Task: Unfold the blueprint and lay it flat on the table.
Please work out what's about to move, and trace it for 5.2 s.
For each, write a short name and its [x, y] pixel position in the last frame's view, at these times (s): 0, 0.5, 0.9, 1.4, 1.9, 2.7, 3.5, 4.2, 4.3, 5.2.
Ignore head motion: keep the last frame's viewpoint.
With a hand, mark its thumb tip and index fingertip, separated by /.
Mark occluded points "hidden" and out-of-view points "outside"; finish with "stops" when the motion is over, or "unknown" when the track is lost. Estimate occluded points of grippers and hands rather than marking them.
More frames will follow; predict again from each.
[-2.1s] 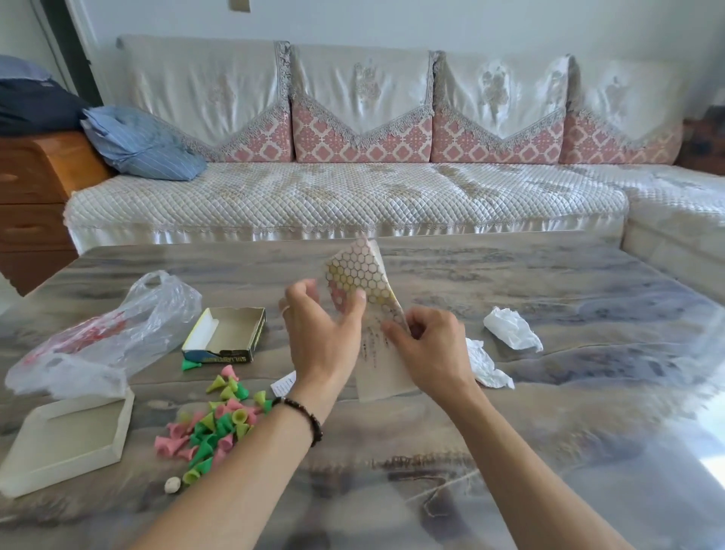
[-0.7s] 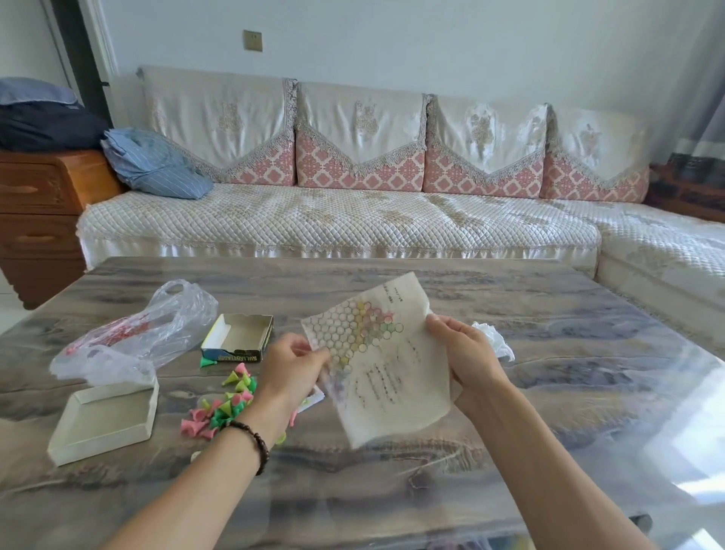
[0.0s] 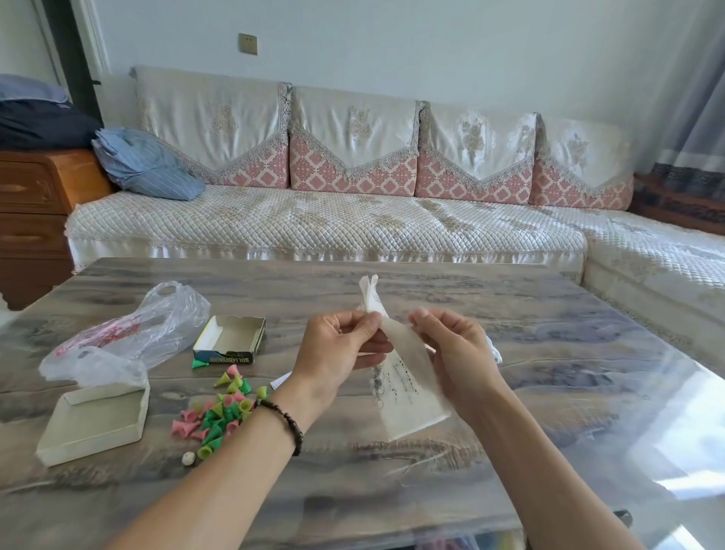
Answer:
paper Chinese checkers board sheet: [399, 369] [399, 393] [382, 388] [389, 415] [389, 418] [396, 421] [386, 420] [412, 430] [411, 431] [417, 434]
left hand: [380, 316]/[388, 325] [400, 347]/[391, 346] [355, 328]/[353, 332] [366, 339]/[368, 342] [384, 339]/[378, 347] [389, 385]/[389, 381] [397, 357]/[388, 360] [423, 394]/[416, 375] [426, 395]/[419, 371] [414, 369]/[417, 366]
right hand: [411, 312]/[406, 329] [403, 314]/[401, 330] [441, 342]/[434, 349] [364, 353]/[367, 356] [376, 365]/[379, 374] [397, 360]/[400, 362] [401, 428]/[411, 392] [417, 366]/[411, 376] [425, 365]/[411, 373] [425, 372]/[423, 373]

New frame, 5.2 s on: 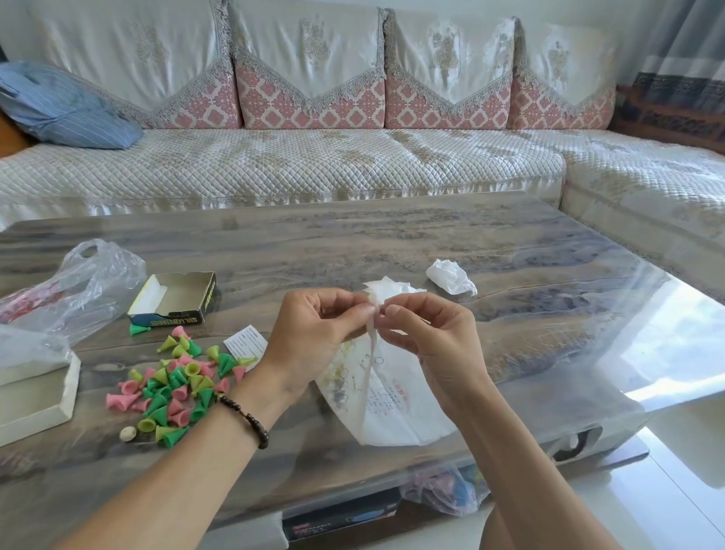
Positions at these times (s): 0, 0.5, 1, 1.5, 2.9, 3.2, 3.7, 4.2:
paper Chinese checkers board sheet: [379, 380] [391, 383] [390, 386] [392, 375] [373, 343] [381, 316] [364, 315] [386, 290]
left hand: [373, 309]/[376, 306] [375, 302]/[380, 299] [376, 296]/[376, 301] [391, 289]/[391, 296] [343, 283]/[315, 185] [291, 259]/[294, 269] [348, 239]/[345, 236] [318, 311]/[313, 281]
right hand: [385, 312]/[383, 313] [376, 291]/[377, 299] [377, 302]/[373, 307] [391, 289]/[383, 294] [424, 219]/[417, 232] [468, 187]/[459, 195] [347, 274]/[354, 187] [409, 225]/[403, 232]

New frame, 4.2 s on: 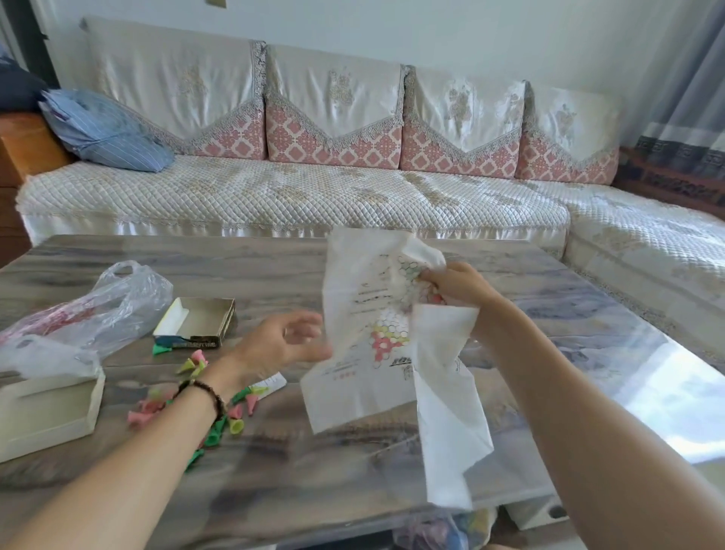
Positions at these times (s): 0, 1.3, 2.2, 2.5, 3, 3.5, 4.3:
paper Chinese checkers board sheet: [397, 335] [388, 422] [400, 384] [391, 369] [391, 368] stops
left hand: [336, 352]/[330, 320] [351, 411]/[340, 373] [324, 325]/[332, 312] [355, 318]/[356, 290] [376, 330]/[368, 313] [375, 340]/[373, 306] [393, 390]/[382, 352]
right hand: [421, 277]/[415, 282] [389, 344]/[384, 353] [456, 320]/[458, 326] [449, 320]/[452, 314] [405, 309]/[396, 294] [404, 314]/[411, 295] [481, 365]/[495, 352]

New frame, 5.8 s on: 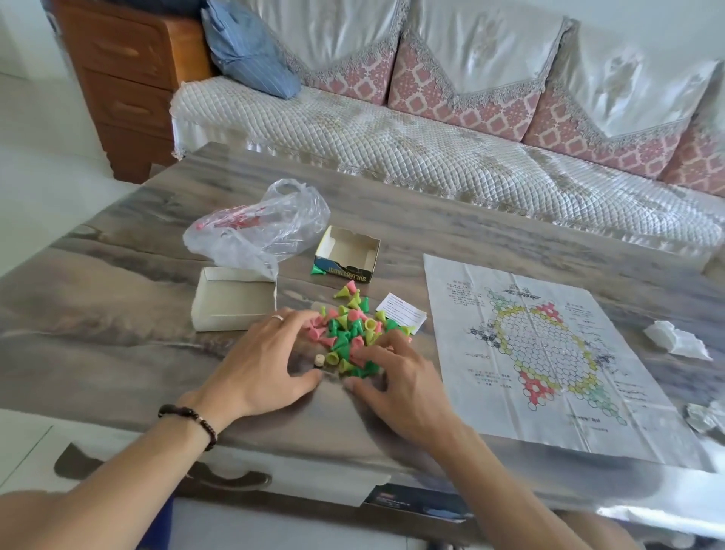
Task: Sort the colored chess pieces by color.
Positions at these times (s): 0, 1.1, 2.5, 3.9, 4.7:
green cone game piece: hidden hidden [133, 347] [158, 336] [158, 336]
green cone game piece: hidden [401, 379] [167, 354] [174, 340] [174, 340]
left hand: [327, 375]/[324, 314] [394, 376]/[391, 366] [172, 346]/[177, 326] [336, 340]/[337, 339] [335, 330]/[345, 328]
right hand: [342, 380]/[348, 349] [404, 385]/[404, 356] [191, 348]/[196, 344] [358, 338]/[364, 328] [347, 332]/[339, 322]

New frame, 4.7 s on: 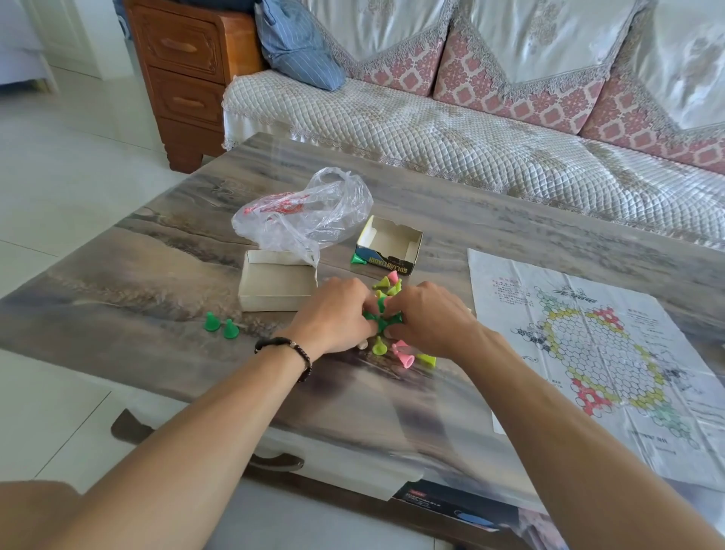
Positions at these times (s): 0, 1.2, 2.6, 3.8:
green cone game piece: [370, 316] [207, 328] [187, 320] [187, 320]
green cone game piece: [393, 320] [239, 321] [248, 313] [248, 313]
left hand: [375, 320]/[385, 319] [215, 324]/[212, 326] [363, 307]/[393, 286] [387, 289]/[397, 282]
right hand: [386, 323]/[378, 313] [232, 324]/[249, 321] [401, 323]/[397, 284] [420, 292]/[416, 288]

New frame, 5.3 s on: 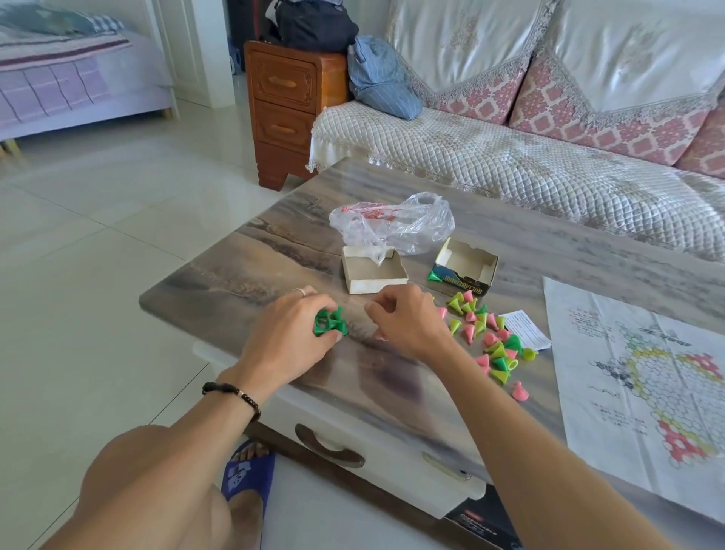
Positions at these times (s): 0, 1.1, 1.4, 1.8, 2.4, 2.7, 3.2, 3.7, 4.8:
green cone game piece: [433, 277] [435, 283] [477, 294] [480, 301] [484, 313] [361, 318] [330, 329] hidden hidden
green cone game piece: hidden hidden hidden [525, 342] [541, 316] [393, 305] [365, 328] [369, 329] hidden
green cone game piece: hidden hidden hidden hidden [513, 329] [513, 329] [513, 329] [512, 328] [365, 328]
left hand: [341, 331]/[335, 310] [424, 273]/[438, 276] [484, 298]/[488, 292] [503, 350]/[519, 350] [492, 322]/[499, 316] [371, 320]/[372, 313] [345, 338]/[339, 314] [475, 332]/[470, 317] [384, 370]/[375, 348]
right hand: [373, 304]/[372, 318] [499, 302]/[480, 296] [523, 317]/[520, 311] [521, 344]/[507, 338] [537, 321]/[529, 318] [393, 309]/[390, 303] [368, 331]/[356, 302] [535, 323]/[509, 318] [377, 317]/[366, 316]

